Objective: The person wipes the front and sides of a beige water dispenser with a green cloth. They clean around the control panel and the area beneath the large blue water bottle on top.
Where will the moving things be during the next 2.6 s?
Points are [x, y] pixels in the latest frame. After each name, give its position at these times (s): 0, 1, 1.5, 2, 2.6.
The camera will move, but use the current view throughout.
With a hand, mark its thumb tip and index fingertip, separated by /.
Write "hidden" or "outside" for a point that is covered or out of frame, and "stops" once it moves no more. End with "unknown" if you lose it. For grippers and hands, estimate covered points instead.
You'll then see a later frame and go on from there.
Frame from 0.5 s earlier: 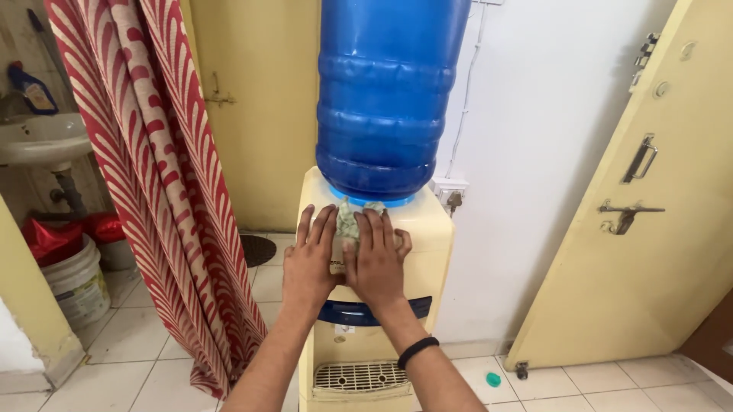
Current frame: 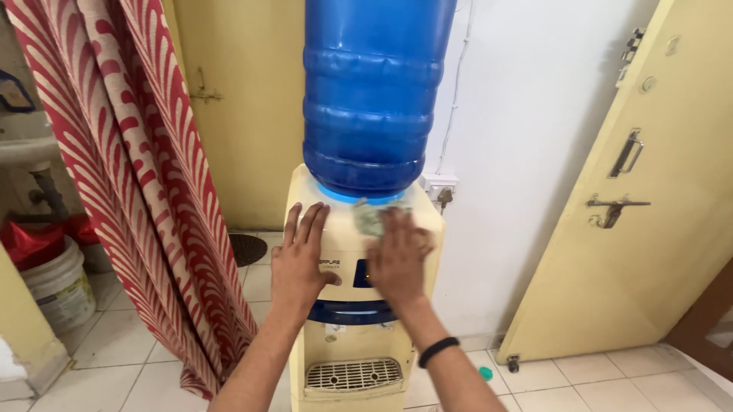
green cloth: [378, 221] [361, 222] [344, 222] [402, 215] [400, 216]
right hand: [373, 240]/[386, 212] [362, 242]/[371, 213] [335, 241]/[351, 209] [400, 230]/[413, 208] [406, 226]/[415, 206]

